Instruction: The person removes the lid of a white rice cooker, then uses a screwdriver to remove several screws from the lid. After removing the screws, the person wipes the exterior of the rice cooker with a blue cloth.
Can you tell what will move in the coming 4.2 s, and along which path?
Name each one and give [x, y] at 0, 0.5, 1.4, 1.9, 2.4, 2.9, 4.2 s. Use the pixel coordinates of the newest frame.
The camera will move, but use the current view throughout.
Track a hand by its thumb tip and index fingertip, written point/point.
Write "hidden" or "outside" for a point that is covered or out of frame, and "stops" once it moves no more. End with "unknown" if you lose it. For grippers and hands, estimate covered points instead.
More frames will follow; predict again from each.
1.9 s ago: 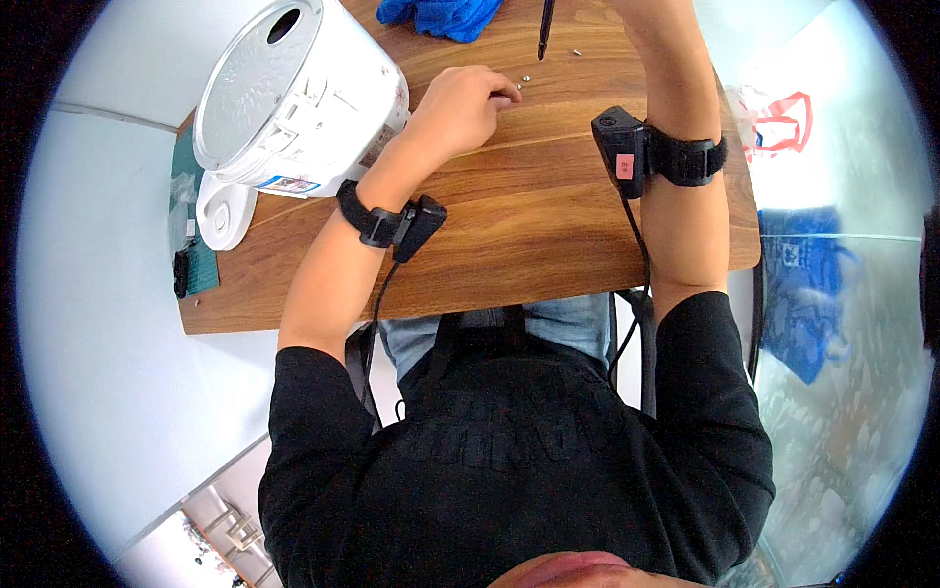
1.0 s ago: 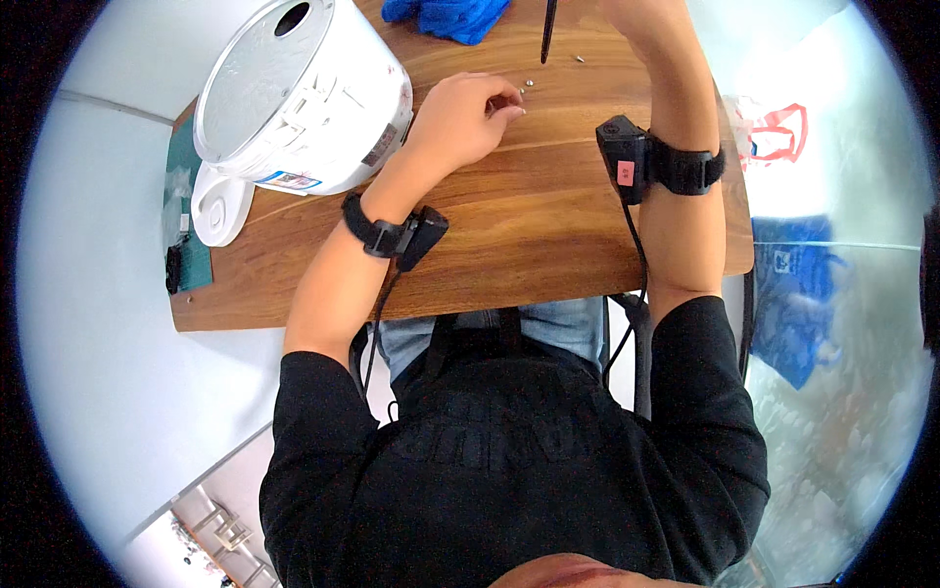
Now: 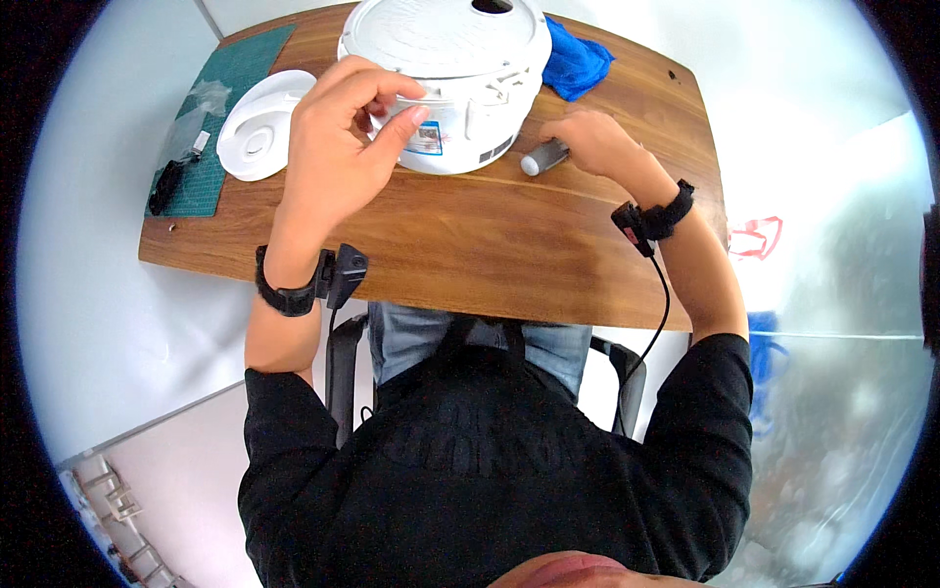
gray-handled screwdriver: [552, 153] [545, 135] stops
round inner lid with a hole: [444, 32] [444, 27] [413, 4] [283, 189] [317, 213] [313, 176] [314, 154]
left hand: [418, 115]/[413, 92] [387, 87]/[380, 57] [294, 56]/[290, 29] [243, 250]/[241, 228] [284, 268]/[279, 250] [281, 229]/[275, 215] [403, 97]/[389, 49]
right hand: [570, 144]/[548, 137] [565, 116]/[550, 88] [513, 23]/outside [338, 200]/[343, 177] [385, 234]/[381, 210] [375, 202]/[372, 182] [509, 119]/[524, 57]

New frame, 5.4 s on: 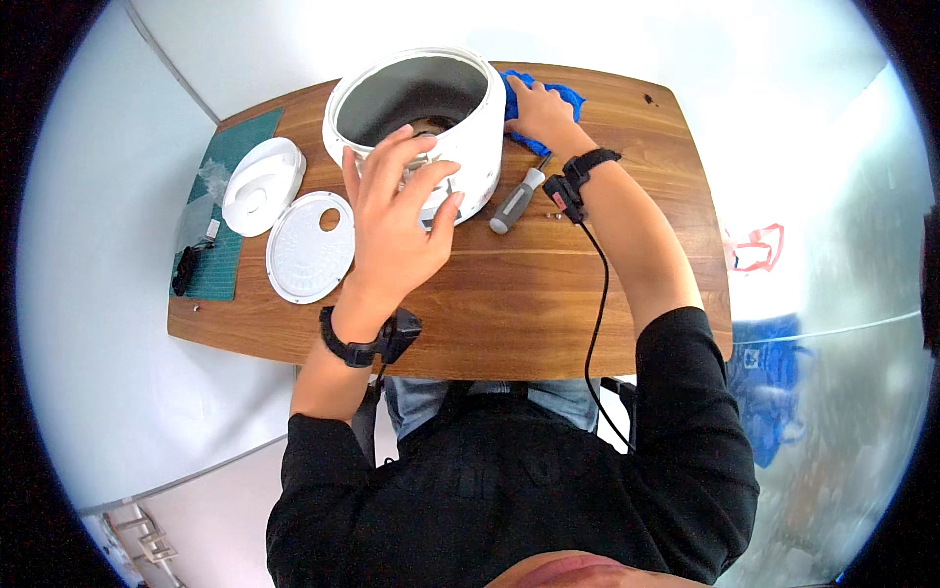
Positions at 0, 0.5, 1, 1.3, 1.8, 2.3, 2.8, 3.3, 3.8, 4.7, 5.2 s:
white rice cooker: [417, 129] [417, 136] [417, 136] [417, 136] [417, 136] [416, 133] [414, 133] [413, 136] [411, 141] [419, 140] [417, 149]
blue cloth: [540, 109] [588, 59] [559, 172] [565, 168] [588, 146] [503, 121] [480, 133] [512, 118] [494, 119] [513, 119] [493, 126]
left hand: [452, 197]/[456, 174] [487, 218]/[480, 177] [567, 256]/[531, 134] [549, 250]/[543, 133] [478, 198]/[482, 128] [452, 184]/[436, 140] [452, 185]/[442, 111] [464, 184]/[461, 115] [451, 176]/[443, 106] [455, 173]/[444, 123] [428, 185]/[419, 139]
right hand: [502, 122]/[511, 81] [597, 51]/[608, 35] [556, 191]/[571, 123] [568, 181]/[628, 89] [571, 134]/[627, 70] [510, 151]/[472, 111] [491, 164]/[442, 140] [522, 147]/[477, 119] [512, 143]/[473, 114] [531, 126]/[491, 97] [507, 151]/[472, 125]

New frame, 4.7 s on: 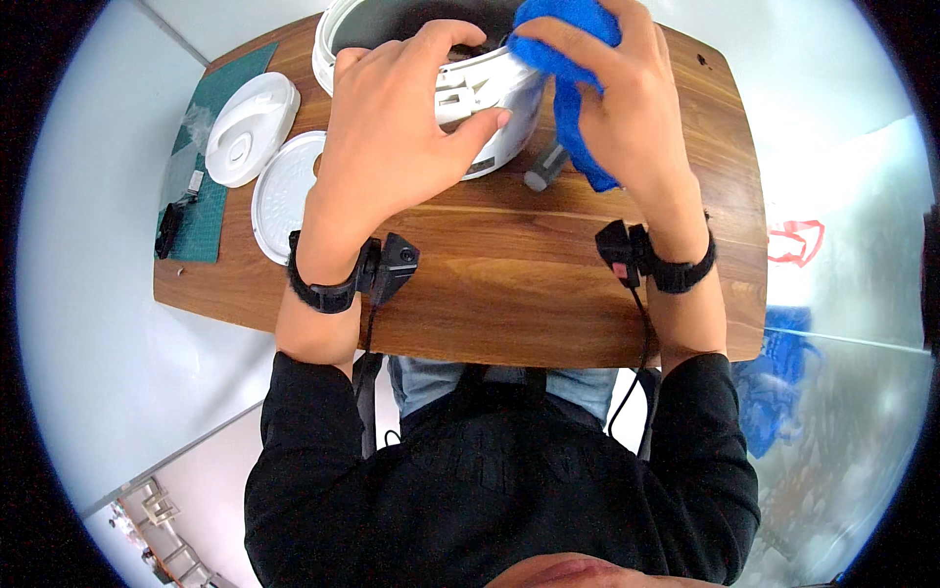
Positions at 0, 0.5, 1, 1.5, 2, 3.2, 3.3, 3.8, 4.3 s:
white rice cooker: [444, 68] [440, 80] [445, 91] [444, 92] [446, 94] stops
blue cloth: [570, 53] [548, 57] [539, 74] [581, 82] [574, 82] [568, 79] [576, 80] [574, 83] [588, 88]
left hand: [491, 113]/[482, 45] [453, 126]/[444, 66] [461, 120]/[447, 68] [459, 118]/[443, 66] [452, 117]/[440, 67] [497, 92]/[474, 52] [500, 89]/[477, 50] [510, 88]/[487, 52] [501, 87]/[483, 51]
right hand: [596, 64]/[548, 20] [567, 90]/[523, 50] [570, 94]/[533, 59] [599, 95]/[563, 55] [592, 99]/[561, 61] [585, 107]/[544, 63] [594, 99]/[552, 54] [586, 111]/[528, 70] [601, 89]/[558, 47]

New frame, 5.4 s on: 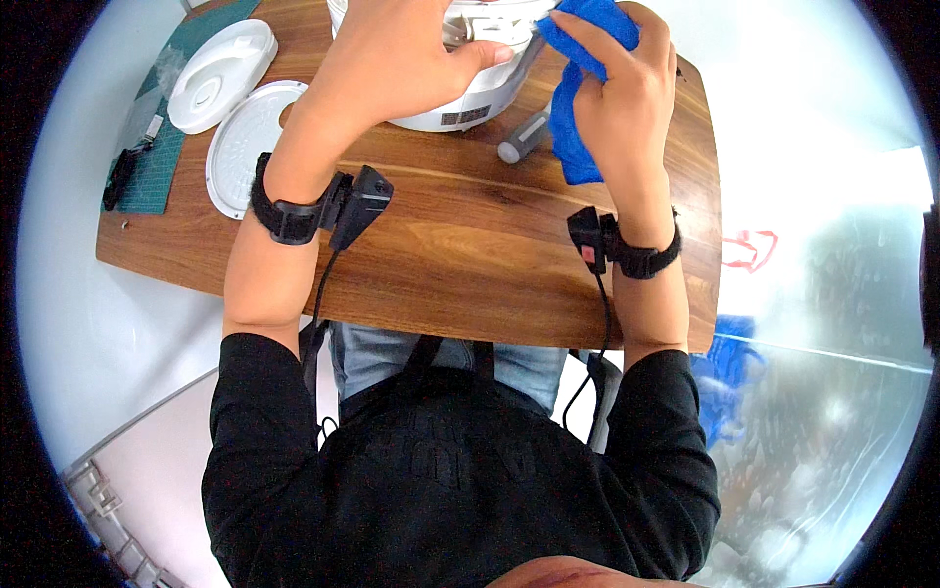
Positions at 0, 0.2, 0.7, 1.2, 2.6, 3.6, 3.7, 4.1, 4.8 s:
blue cloth: [585, 62] [578, 61] [582, 56] [584, 62] [596, 63] [579, 51] [552, 46] [602, 59] [563, 63]
left hand: [498, 51]/[485, 9] [498, 51]/[486, 8] [517, 55]/[493, 4] [504, 42]/outside [481, 54]/outside [445, 64]/[460, 13] [449, 64]/[460, 12] [450, 63]/[459, 14] [463, 57]/[471, 11]
right hand: [591, 58]/[572, 15] [589, 66]/[567, 17] [587, 62]/[556, 18] [600, 62]/[574, 16] [596, 50]/[589, 1] [588, 64]/[564, 13] [568, 70]/[540, 18] [616, 41]/outside [577, 43]/outside

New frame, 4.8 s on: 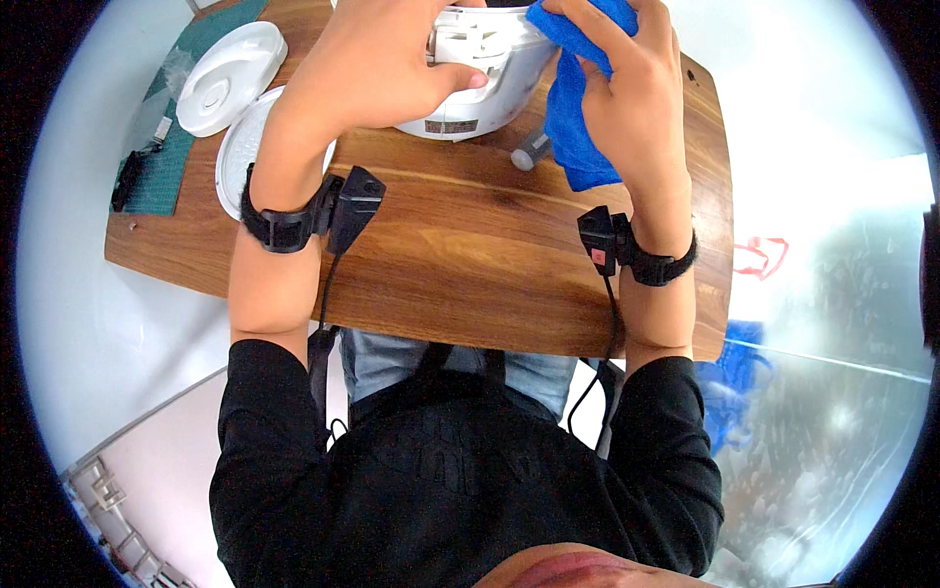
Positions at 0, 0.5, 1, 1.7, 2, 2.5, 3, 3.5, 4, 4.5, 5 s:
blue cloth: [579, 71] [597, 40] [517, 13] [487, 23] [584, 70] [547, 58] [545, 48] [560, 64] [560, 74] [538, 79] [543, 82]
left hand: [477, 63]/[485, 16] [441, 71]/[453, 12] [454, 67]/[448, 18] [455, 65]/[443, 16] [465, 71]/[452, 22] [461, 73]/[448, 27] [465, 71]/[452, 24] [466, 70]/[450, 24] [468, 75]/[454, 25] [464, 69]/[448, 25] [458, 68]/[445, 22]
right hand: [592, 50]/outside [609, 37]/outside [545, 31]/outside [525, 23]/outside [594, 24]/outside [569, 41]/[527, 4] [564, 63]/[523, 25] [579, 70]/[543, 31] [576, 82]/[543, 45] [546, 90]/[515, 54] [551, 90]/[521, 50]

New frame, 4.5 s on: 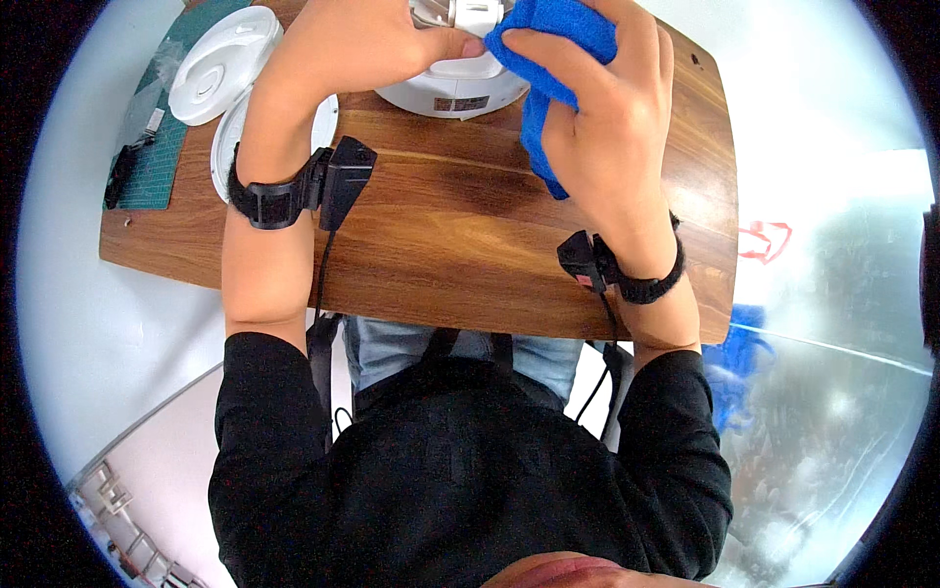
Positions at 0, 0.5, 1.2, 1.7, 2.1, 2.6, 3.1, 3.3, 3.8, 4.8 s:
white rice cooker: [452, 43] [456, 44] [474, 25] [471, 31] [457, 29] [456, 33] [485, 21] [474, 25] [465, 23] [458, 23]
blue cloth: [552, 56] [556, 59] [594, 38] [592, 53] [592, 64] [612, 85] [589, 73] [594, 47] [606, 70] [559, 11]
left hand: [473, 45]/outside [466, 44]/outside [532, 46]/outside [498, 23]/outside [466, 25]/outside [433, 39]/outside [546, 24]/outside [525, 27]/outside [513, 22]/outside [498, 22]/outside
right hand: [560, 68]/[529, 29] [563, 68]/[534, 26] [604, 58]/[580, 8] [613, 46]/outside [611, 48]/[583, 3] [636, 58]/[608, 8] [622, 45]/outside [615, 57]/[593, 5] [633, 40]/outside [577, 21]/outside

